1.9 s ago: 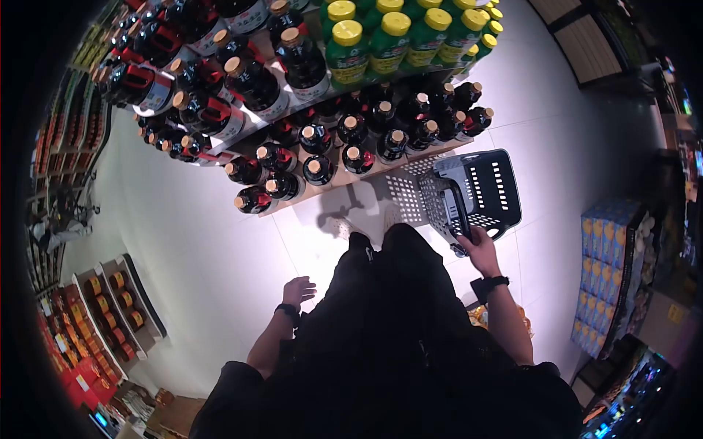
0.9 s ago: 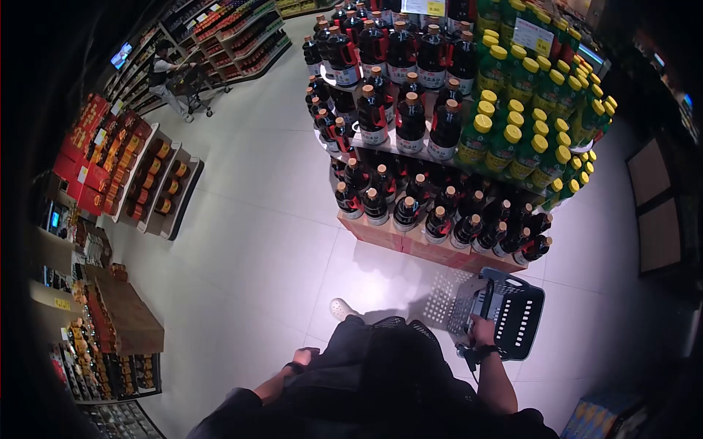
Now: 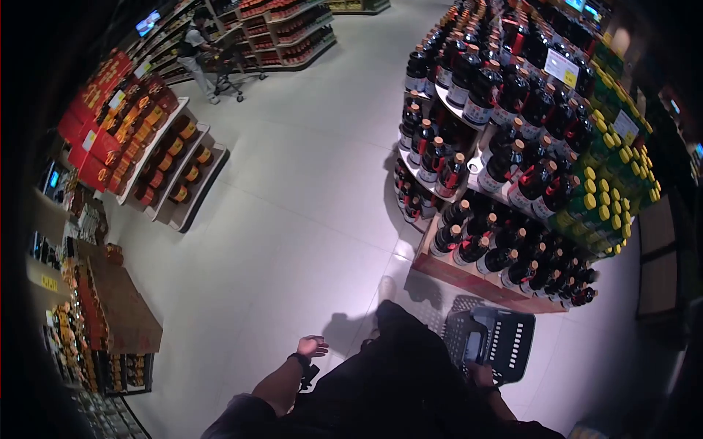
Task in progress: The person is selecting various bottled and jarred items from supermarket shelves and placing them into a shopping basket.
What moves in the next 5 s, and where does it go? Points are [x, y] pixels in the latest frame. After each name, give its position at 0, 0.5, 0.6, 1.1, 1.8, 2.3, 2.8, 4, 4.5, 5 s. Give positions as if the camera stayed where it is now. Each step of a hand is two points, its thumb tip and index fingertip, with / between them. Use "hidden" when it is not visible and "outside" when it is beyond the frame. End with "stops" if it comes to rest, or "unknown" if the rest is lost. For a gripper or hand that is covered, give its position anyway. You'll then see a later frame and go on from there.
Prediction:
dark plastic wheeled shopping basket: [497, 345] [477, 330] [471, 327] [426, 299] [358, 248] [362, 234] [358, 189] [349, 125] [361, 99] [363, 79]
left hand: [320, 342]/[324, 338] [293, 291]/[295, 290] [287, 271]/[289, 272] [281, 212]/[284, 214] [272, 148]/[273, 153] [288, 122]/[289, 125] [332, 88]/[333, 92] [333, 63]/[333, 67] [356, 45]/[356, 49] [365, 39]/[365, 42]
right hand: [468, 367]/[467, 371] [442, 336]/[448, 345] [433, 340]/[438, 345] [378, 297]/[381, 307] [330, 228]/[332, 234] [339, 203]/[339, 211] [340, 160]/[336, 165] [337, 104]/[336, 109] [355, 80]/[352, 81] [360, 65]/[356, 64]

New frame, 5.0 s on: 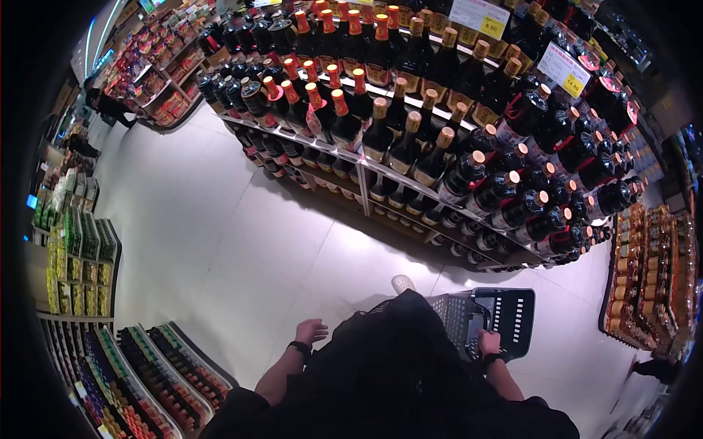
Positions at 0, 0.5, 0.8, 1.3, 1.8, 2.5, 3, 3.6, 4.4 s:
dark plastic wheeled shopping basket: [499, 322] [474, 322] stops
soy sauce bottle with blue-white label and red handle: [462, 178] [462, 178] [462, 178] [462, 178] [462, 178] [470, 182] [473, 177] [438, 214] [391, 237]
left hand: [319, 323]/[321, 321] [281, 332]/[284, 330] [286, 333]/[288, 330] [289, 314]/[290, 313] [348, 254]/[351, 251] [492, 169]/[481, 156] [497, 161]/[486, 150] [452, 154]/[447, 161] [342, 168]/[353, 170]
right hand: [478, 332]/[478, 338] [435, 327]/[438, 333] [439, 316]/[440, 323] [451, 307]/[451, 316] [457, 301]/[456, 309] [493, 281]/[491, 285] [484, 264]/[482, 268] [482, 257]/[475, 220] [447, 272]/[410, 262]

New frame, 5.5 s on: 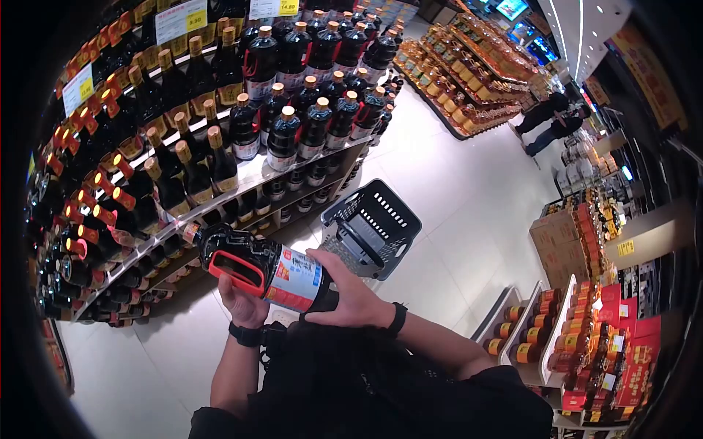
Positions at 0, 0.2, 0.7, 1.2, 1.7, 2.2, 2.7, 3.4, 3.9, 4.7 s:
soy sauce bottle with blue-white label and red handle: [267, 269] [264, 272] [272, 258] [278, 255] [323, 217] [376, 187] [389, 181] [412, 190] [363, 220] [338, 229]
left hand: [221, 277]/[237, 241] [220, 282]/[243, 237] [224, 270]/[244, 234] [228, 258]/[258, 227] [289, 199]/[317, 172] [361, 151]/[382, 148] [402, 159]/[389, 162] [409, 199]/[406, 172] [352, 217]/[350, 209] [351, 215]/[349, 209]
right hand: [311, 317]/[310, 252] [307, 322]/[303, 254] [308, 314]/[306, 248] [317, 308]/[318, 241] [368, 261]/[371, 200] [417, 216]/[410, 174] [420, 199]/[412, 179] [425, 187]/[423, 184] [366, 222]/[367, 217] [336, 233]/[338, 228]

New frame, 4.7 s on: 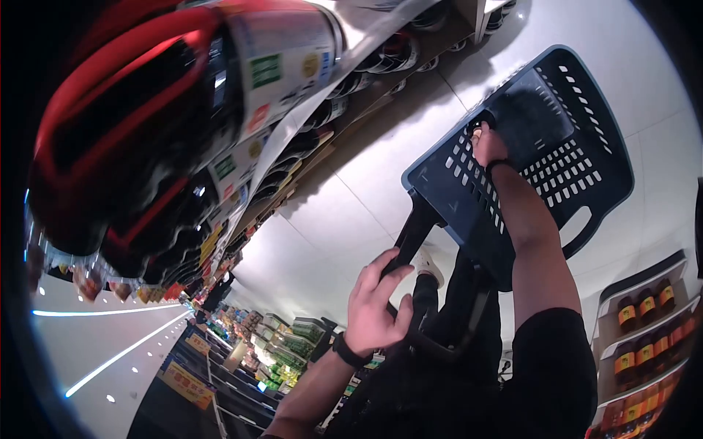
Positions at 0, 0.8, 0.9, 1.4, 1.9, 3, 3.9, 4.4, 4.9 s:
dark plastic wheeled shopping basket: [518, 165] [469, 323] [435, 361] [461, 287] [415, 299] [326, 297] [296, 287] [284, 293] [279, 293]
soy sauce bottle with blue-white label and red handle: [481, 127] [276, 266] stops
left hand: [404, 297]/[410, 271] [348, 317]/[351, 307] [350, 322]/[355, 317] [394, 352]/[399, 349] [345, 344]/[349, 340] [294, 326]/[297, 323] [261, 310]/[264, 307] [243, 297]/[246, 295] [251, 298]/[254, 295]
right hand: [475, 136]/[482, 122] [423, 334]/[424, 322] [397, 361]/[405, 354] [430, 295]/[438, 308] [395, 319]/[402, 333] [310, 316]/[314, 321] [284, 311]/[287, 312] [270, 314]/[273, 314] [264, 314]/[268, 314]

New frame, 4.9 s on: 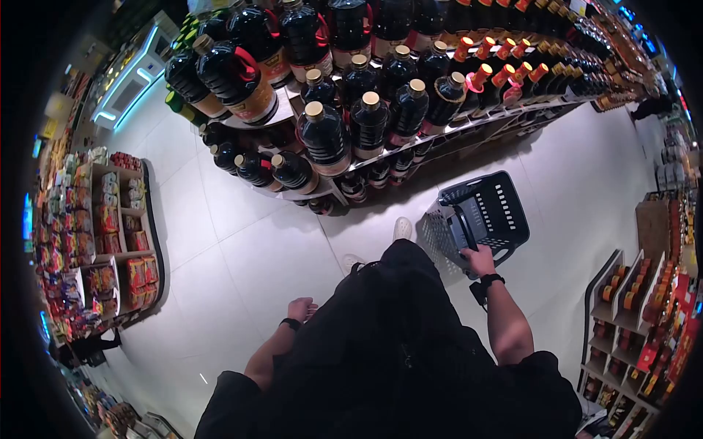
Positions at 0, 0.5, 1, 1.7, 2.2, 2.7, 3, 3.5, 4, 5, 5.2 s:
dark plastic wheeled shopping basket: [484, 217] [499, 205] [506, 197] [490, 261] stops
soy sauce bottle with red-cream label and gold handle: [444, 102] [444, 102] [444, 102] [444, 102] [442, 103] [447, 105] [482, 117] [467, 215] [438, 248] [434, 250] [433, 256]
left hand: [312, 301]/[313, 298] [314, 268]/[316, 268] [330, 263]/[330, 262] [330, 254]/[331, 254] [338, 292]/[336, 289] [332, 284]/[333, 283] [336, 253]/[335, 248] [387, 225]/[400, 193] [370, 242]/[400, 254] [386, 307]/[387, 239] [384, 306]/[393, 254]
right hand: [464, 251]/[466, 255] [465, 245]/[470, 253] [467, 224]/[470, 226] [464, 103]/[478, 85] [443, 81]/[459, 78] [456, 80]/[462, 75] [520, 103]/[519, 93] [547, 210]/[522, 190] [505, 220]/[476, 228] [513, 221]/[490, 220] [511, 229]/[486, 226]

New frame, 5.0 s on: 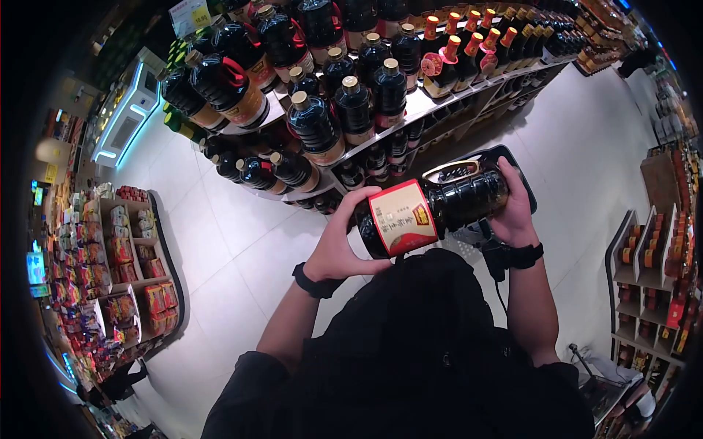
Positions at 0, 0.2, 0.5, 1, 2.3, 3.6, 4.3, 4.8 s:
dark plastic wheeled shopping basket: [489, 187] [489, 187] [489, 187] [489, 187] [489, 187] [489, 187] [472, 198] [444, 244]
soy sauce bottle with red-cream label and gold handle: [433, 209] [433, 216] [434, 219] [428, 226] [513, 190] [456, 209] hidden hidden
left hand: [388, 262]/[378, 192] [387, 264]/[383, 201] [388, 260]/[367, 186] [382, 262]/[379, 207] [389, 246]/[379, 245] [383, 296]/[378, 302] [347, 342]/[349, 340] [327, 371]/[329, 368]
right hand: [501, 160]/[478, 163] [502, 170]/[476, 171] [514, 189]/[488, 173] [504, 195]/[476, 177] [532, 182]/[532, 178] [457, 210]/[458, 210] [459, 199]/[461, 207] [460, 216]/[463, 219]

